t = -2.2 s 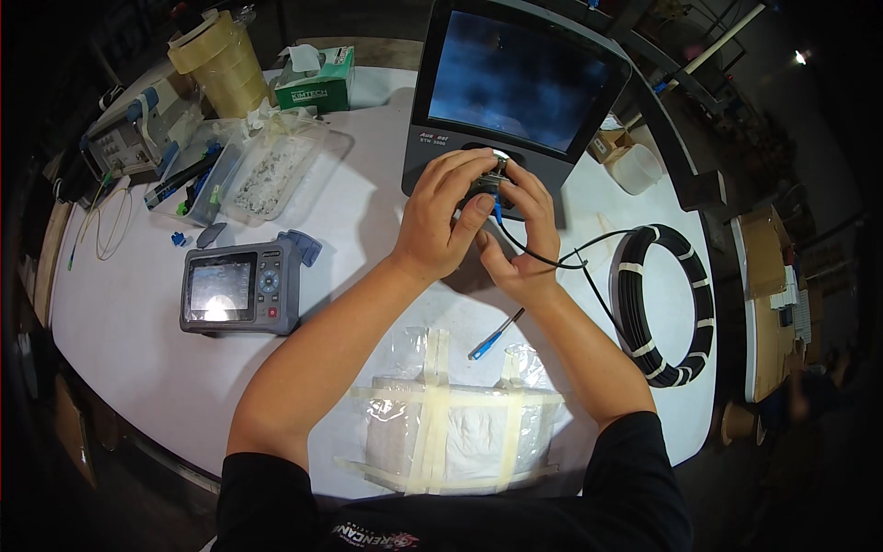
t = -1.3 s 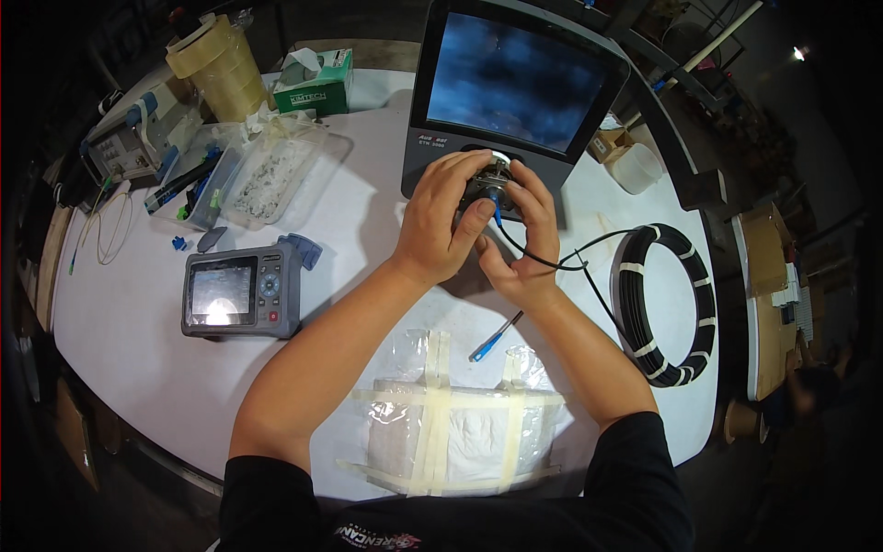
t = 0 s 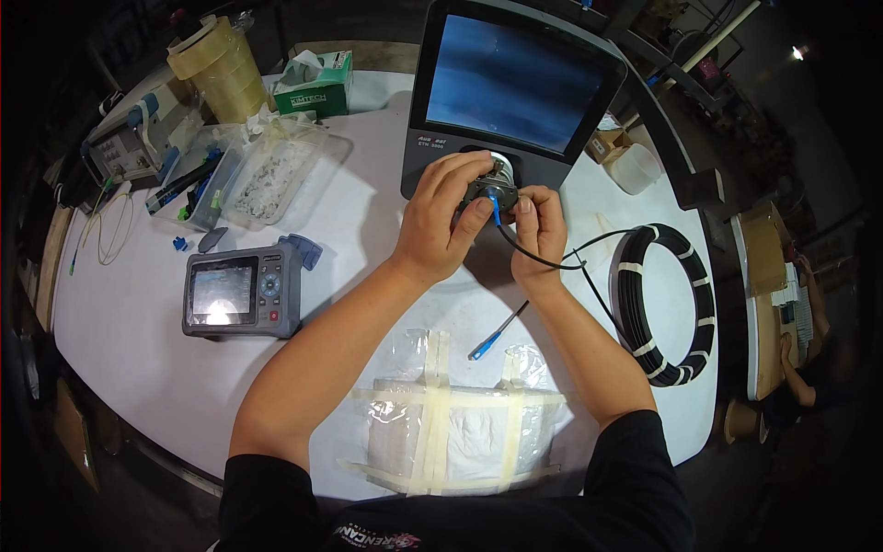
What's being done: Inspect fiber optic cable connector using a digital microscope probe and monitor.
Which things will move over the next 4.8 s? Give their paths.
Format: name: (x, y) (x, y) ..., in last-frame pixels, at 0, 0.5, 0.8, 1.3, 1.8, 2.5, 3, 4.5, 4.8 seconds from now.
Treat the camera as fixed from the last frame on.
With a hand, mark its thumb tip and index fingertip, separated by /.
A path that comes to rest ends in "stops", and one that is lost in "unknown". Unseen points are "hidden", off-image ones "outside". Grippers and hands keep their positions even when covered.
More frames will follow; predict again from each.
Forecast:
left hand: (492, 199)/(487, 163) (598, 484)/(612, 495) outside outside (513, 198)/(530, 157) (485, 169)/(486, 160) (485, 186)/(489, 161) (487, 197)/(482, 164) (484, 197)/(483, 163)
right hand: (520, 198)/(513, 201) (516, 198)/(508, 198) (513, 201)/(507, 203) (509, 198)/(504, 199) (522, 197)/(514, 201) (517, 197)/(509, 199) (502, 207)/(498, 174) (520, 192)/(513, 205) (521, 190)/(509, 212)

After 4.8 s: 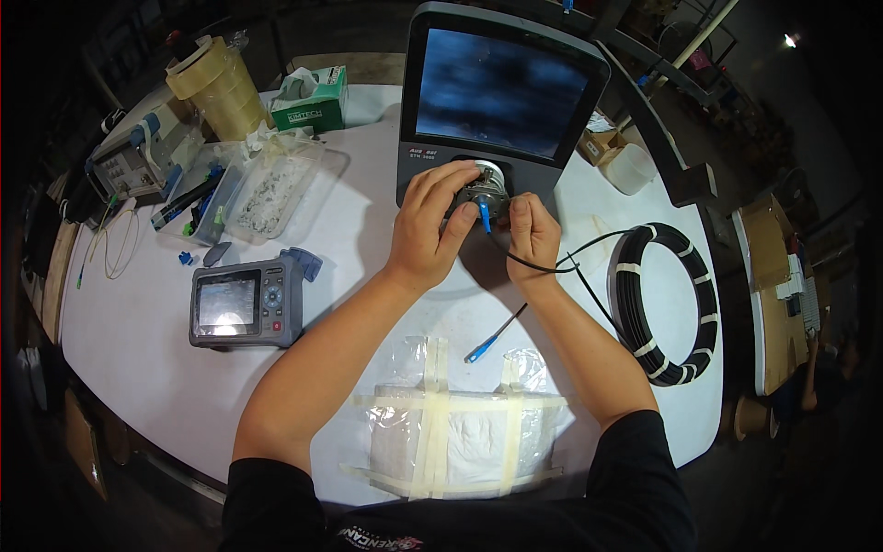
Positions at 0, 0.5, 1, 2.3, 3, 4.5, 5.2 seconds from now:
left hand: (477, 205)/(474, 171) (488, 214)/(481, 171) (482, 208)/(480, 167) (488, 207)/(482, 167) (491, 235)/(481, 170) (493, 243)/(487, 195) (487, 234)/(481, 196)
right hand: (515, 197)/(505, 219) (505, 212)/(502, 180) (496, 220)/(495, 177) (493, 222)/(488, 181) (490, 227)/(497, 182) (510, 215)/(515, 183) (515, 202)/(513, 186)

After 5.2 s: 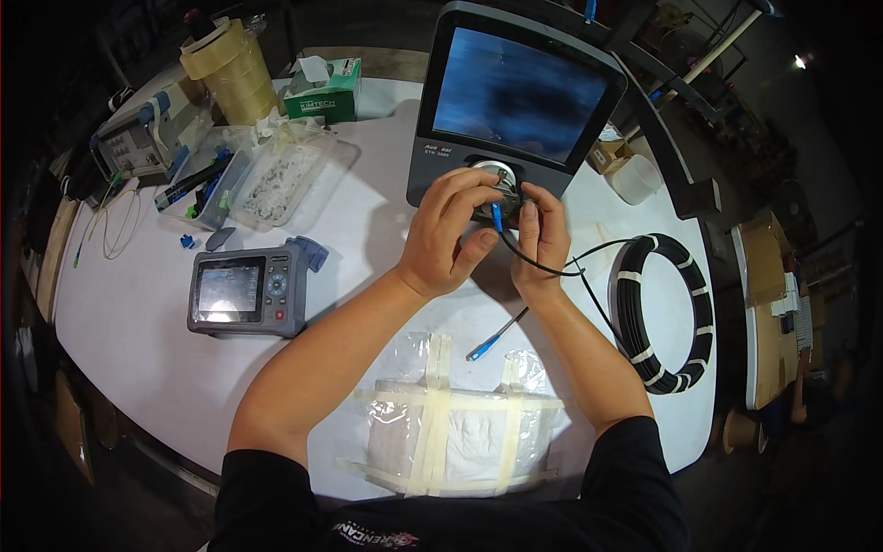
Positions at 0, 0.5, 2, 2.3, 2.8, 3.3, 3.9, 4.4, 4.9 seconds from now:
right hand: (524, 204)/(522, 189) (525, 203)/(516, 210) (523, 209)/(520, 204) (509, 220)/(517, 193) (503, 223)/(515, 185) (498, 230)/(505, 195) (502, 226)/(511, 187) stops

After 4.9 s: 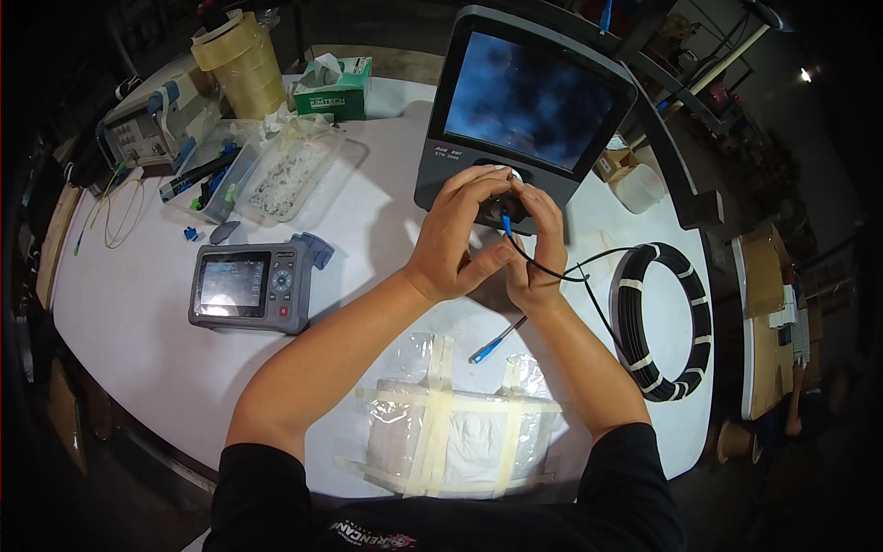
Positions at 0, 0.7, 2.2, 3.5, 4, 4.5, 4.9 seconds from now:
left hand: (515, 252)/(505, 182) (511, 249)/(500, 194) (507, 235)/(503, 196) (513, 235)/(507, 191) (507, 234)/(503, 193) (506, 237)/(500, 197) unknown

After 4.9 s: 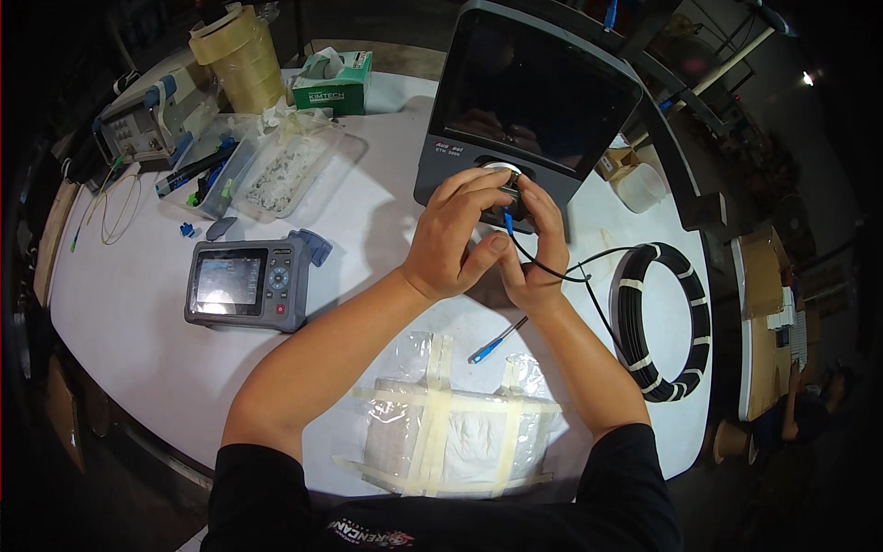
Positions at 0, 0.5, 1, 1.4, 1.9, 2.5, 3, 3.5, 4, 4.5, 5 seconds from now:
black fiber optic cable with blue connector: (508, 219) (508, 219) (508, 219) (508, 219) (508, 219) (508, 219) (508, 219) (508, 219) (512, 238) (509, 246) (474, 396)
silver microscope focus ring and adapter: (509, 185) (508, 185) (508, 186) (508, 184) (510, 185) (509, 185) (510, 187) (510, 186) (509, 184) (509, 187) (527, 186)
right hand: (498, 238)/(522, 192) (496, 237)/(521, 190) (496, 238)/(521, 191) (496, 239)/(522, 188) (525, 216)/(535, 190) (533, 209)/(532, 189) (535, 209)/(523, 212) (531, 211)/(540, 199) (502, 233)/(501, 215) (500, 247)/(501, 238) (492, 401)/(488, 384)

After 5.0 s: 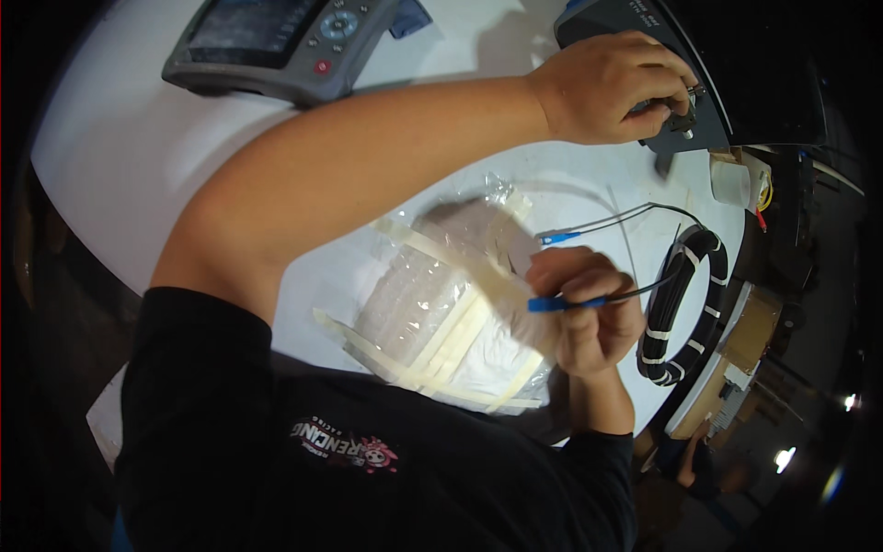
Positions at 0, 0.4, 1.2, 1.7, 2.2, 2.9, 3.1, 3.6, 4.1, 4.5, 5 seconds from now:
black fiber optic cable with blue connector: (555, 304) (498, 337) (501, 328) (505, 316) (498, 336) (497, 334) (498, 325) (499, 332) (495, 327) (495, 334) (499, 328)
right hand: (564, 316)/(564, 291) (482, 346)/(505, 328) (496, 326)/(517, 320) (505, 314)/(522, 314) (494, 329)/(513, 329) (493, 327)/(511, 324) (493, 320)/(516, 318) (490, 329)/(511, 326) (492, 325)/(511, 320) (489, 329)/(508, 324) (489, 334)/(508, 328)

